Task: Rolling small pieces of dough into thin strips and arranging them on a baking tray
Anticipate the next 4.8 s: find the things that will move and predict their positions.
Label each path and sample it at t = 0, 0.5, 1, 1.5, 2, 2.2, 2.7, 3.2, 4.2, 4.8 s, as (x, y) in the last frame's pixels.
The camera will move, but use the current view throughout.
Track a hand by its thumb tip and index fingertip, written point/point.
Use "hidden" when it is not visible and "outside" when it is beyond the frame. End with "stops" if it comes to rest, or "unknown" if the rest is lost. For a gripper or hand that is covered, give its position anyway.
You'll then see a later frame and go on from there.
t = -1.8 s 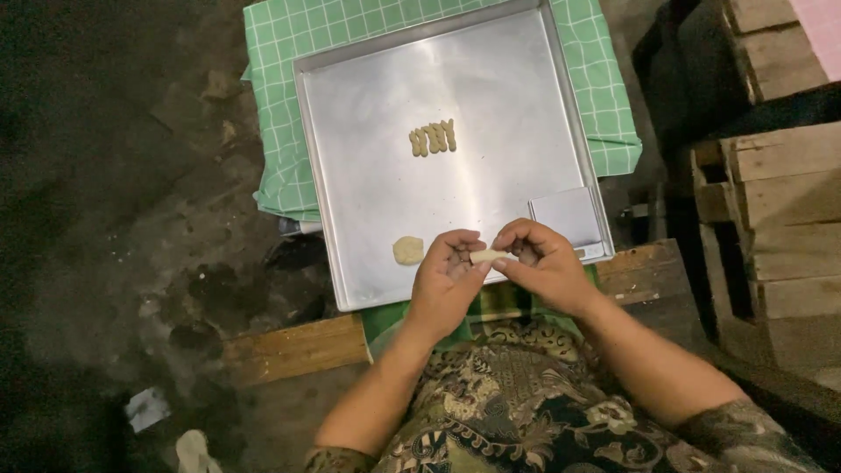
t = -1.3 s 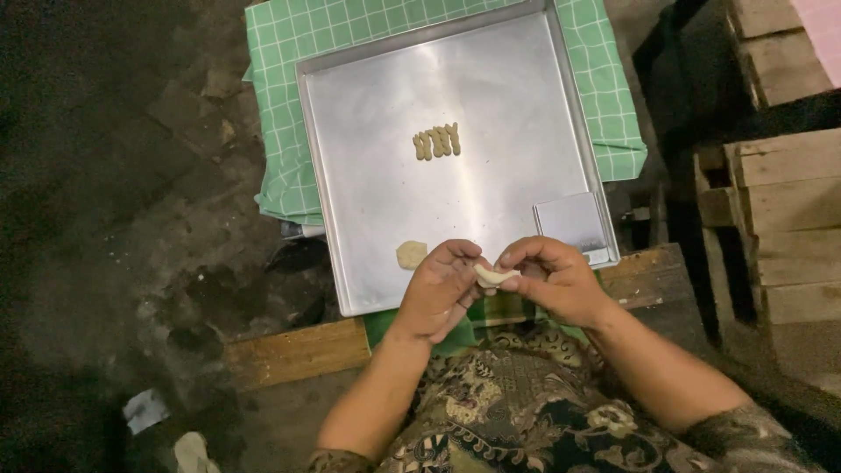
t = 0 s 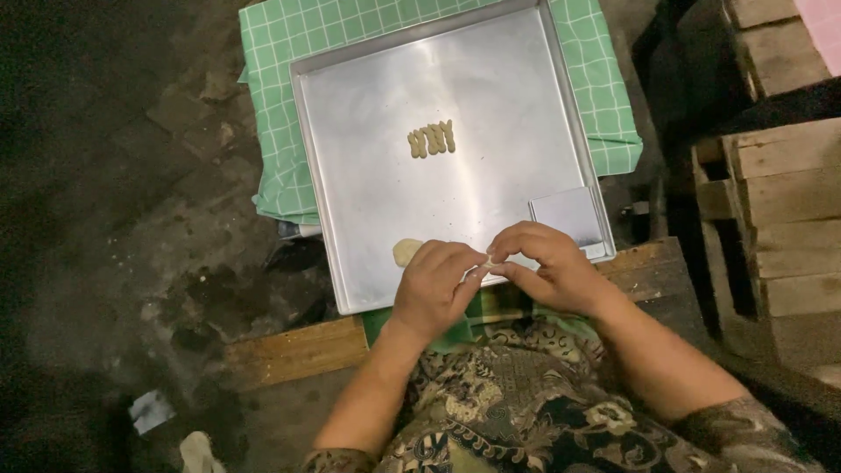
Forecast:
left hand: (487, 269)/(487, 258) (496, 264)/(486, 269) (479, 258)/(482, 280) (473, 255)/(480, 274) (462, 261)/(474, 282) (478, 254)/(478, 279) (471, 260)/(480, 282) (488, 263)/(479, 283) (475, 258)/(476, 278) (468, 250)/(475, 267)
right hand: (491, 267)/(493, 261) (499, 255)/(497, 256) (495, 263)/(486, 251) (496, 258)/(489, 242) (496, 260)/(489, 250) (494, 263)/(486, 239) (491, 264)/(486, 250) (498, 259)/(489, 256) (496, 259)/(490, 243) (492, 268)/(496, 228)

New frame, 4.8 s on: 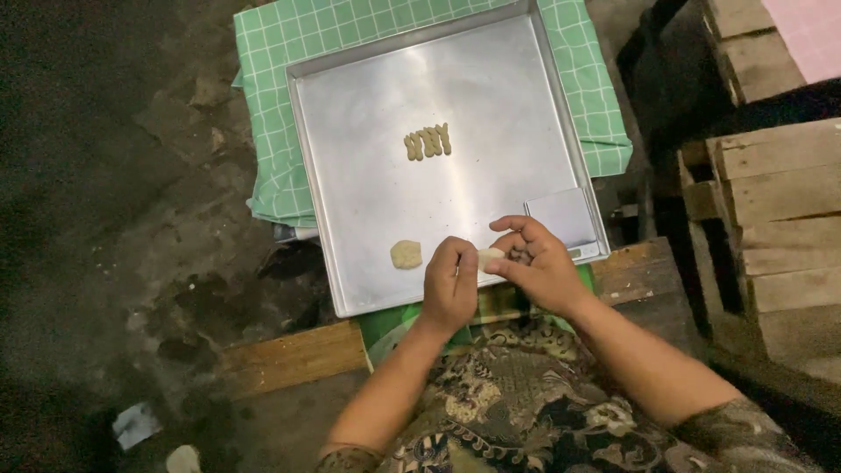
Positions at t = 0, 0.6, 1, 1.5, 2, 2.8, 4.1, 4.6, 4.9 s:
small pale piece of dough: (489, 258) (490, 249) (495, 238) (487, 238) (474, 246) (476, 250) (548, 226) (548, 223) (544, 229)
left hand: (468, 249)/(475, 265) (478, 238)/(481, 240) (488, 235)/(489, 233) (479, 235)/(480, 235) (463, 239)/(466, 234) (469, 249)/(459, 230) unknown
right hand: (491, 266)/(494, 227) (496, 241)/(492, 238) (499, 232)/(499, 234) (493, 239)/(493, 238) (481, 248)/(479, 244) (482, 259)/(481, 255) (560, 229)/(559, 226) (564, 223)/(561, 221) (560, 230)/(556, 229)

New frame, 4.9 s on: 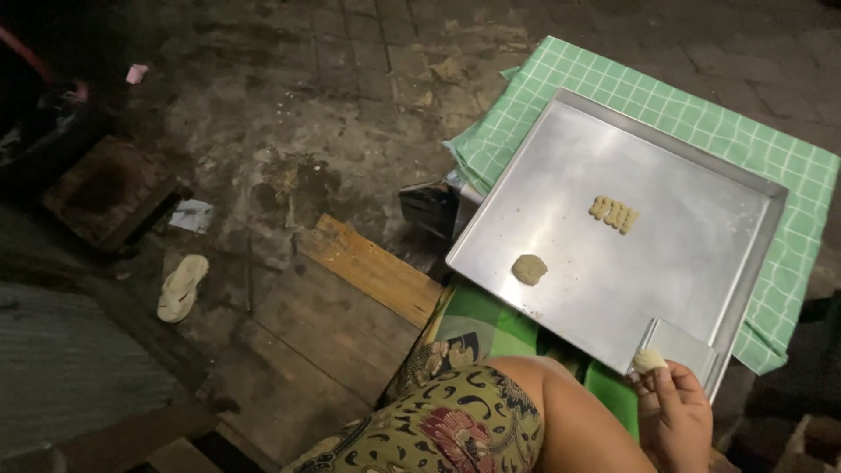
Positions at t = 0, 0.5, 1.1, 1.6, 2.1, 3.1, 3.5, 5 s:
small pale piece of dough: (649, 360) (649, 359) (615, 330) (607, 340) (602, 351) (578, 353) (571, 361) (574, 370)
right hand: (663, 373)/(660, 369) (661, 365)/(657, 361) (630, 340)/(631, 325) (620, 337)/(610, 343) (618, 342)/(604, 348) (585, 358)/(584, 363) (580, 364)/(576, 367) (602, 373)/(593, 354)

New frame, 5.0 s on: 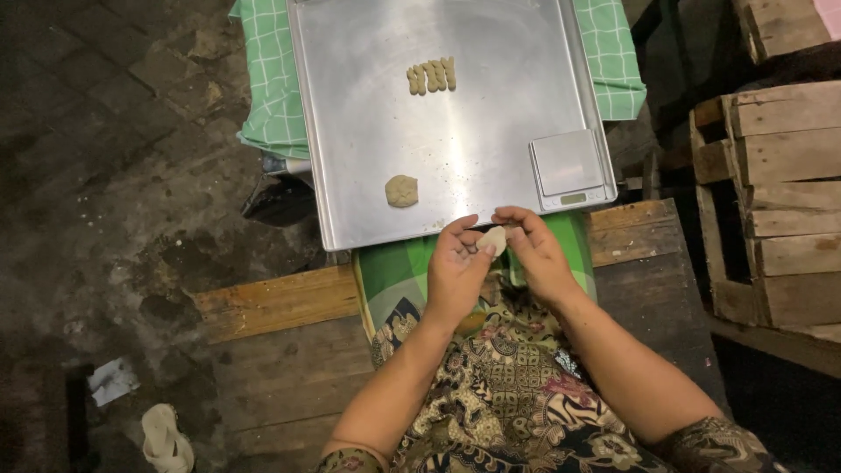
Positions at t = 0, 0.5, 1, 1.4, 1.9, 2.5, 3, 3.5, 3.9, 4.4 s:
small pale piece of dough: (493, 240) (487, 243) (489, 245) (488, 248) (487, 246) (487, 253) (494, 260) (495, 259) (500, 256) (489, 262)
left hand: (490, 248)/(475, 219) (486, 245)/(470, 222) (487, 247)/(474, 225) (485, 251)/(476, 227) (480, 249)/(463, 216) (487, 253)/(489, 241) (480, 263)/(486, 253) (485, 262)/(481, 240) (495, 263)/(484, 241) (481, 259)/(457, 215)
right hand: (513, 225)/(498, 214) (501, 239)/(498, 240) (500, 237)/(499, 242) (493, 246)/(493, 250) (491, 256)/(491, 249) (496, 263)/(494, 239) (502, 263)/(502, 252) (498, 266)/(502, 251) (502, 258)/(508, 244) (499, 263)/(487, 256)

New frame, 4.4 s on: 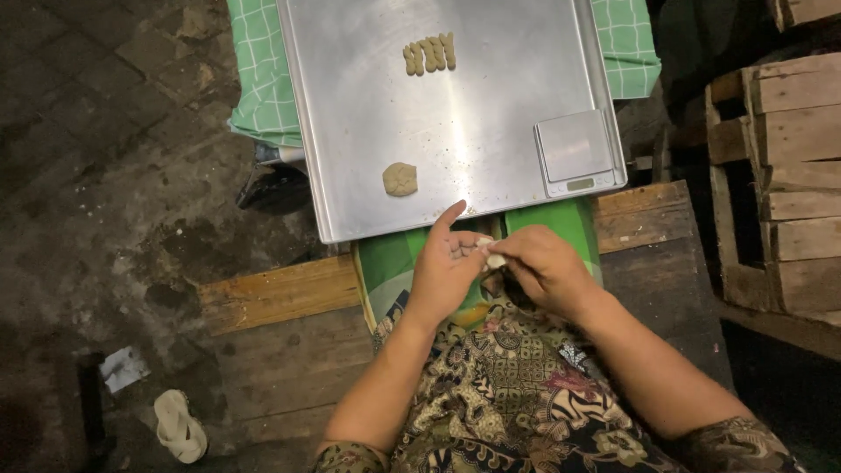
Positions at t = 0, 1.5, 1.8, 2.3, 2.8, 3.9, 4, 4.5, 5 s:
small pale piece of dough: (491, 254) (505, 270) (507, 267) (502, 270) (498, 262) (496, 261) (494, 264) (495, 273) (495, 262)
left hand: (483, 251)/(458, 204) (503, 280)/(487, 292) (500, 273)/(482, 290) (496, 267)/(487, 289) (490, 262)/(488, 281) (483, 261)/(480, 283) (484, 270)/(480, 282) (488, 261)/(477, 283) (486, 259)/(481, 277)
right hand: (502, 255)/(489, 248) (507, 278)/(504, 263) (515, 268)/(516, 253) (508, 272)/(512, 253) (503, 268)/(502, 252) (500, 269)/(498, 239) (503, 267)/(501, 246) (497, 269)/(487, 266) (509, 261)/(506, 215)

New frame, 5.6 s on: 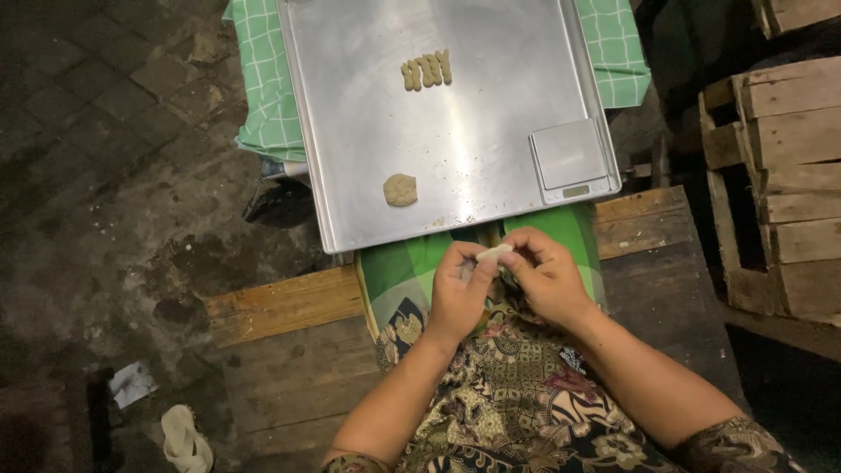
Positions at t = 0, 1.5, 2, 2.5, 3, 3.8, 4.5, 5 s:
small pale piece of dough: (494, 254) (487, 241) (496, 243) (493, 244) (477, 232) (487, 222) (482, 217) (479, 231)
left hand: (494, 261)/(492, 263) (482, 243)/(476, 221) (490, 254)/(467, 204) (483, 248)/(491, 243) (465, 238)/(470, 231) (476, 225)/(484, 221) (466, 217)/(476, 218) (472, 225)/(484, 215)
right hand: (503, 251)/(500, 249) (498, 246)/(500, 217) (498, 243)/(497, 235) (489, 243)/(489, 225) (483, 243)/(477, 200) (487, 217)/(469, 196) (511, 203)/(471, 193) (486, 208)/(467, 201)

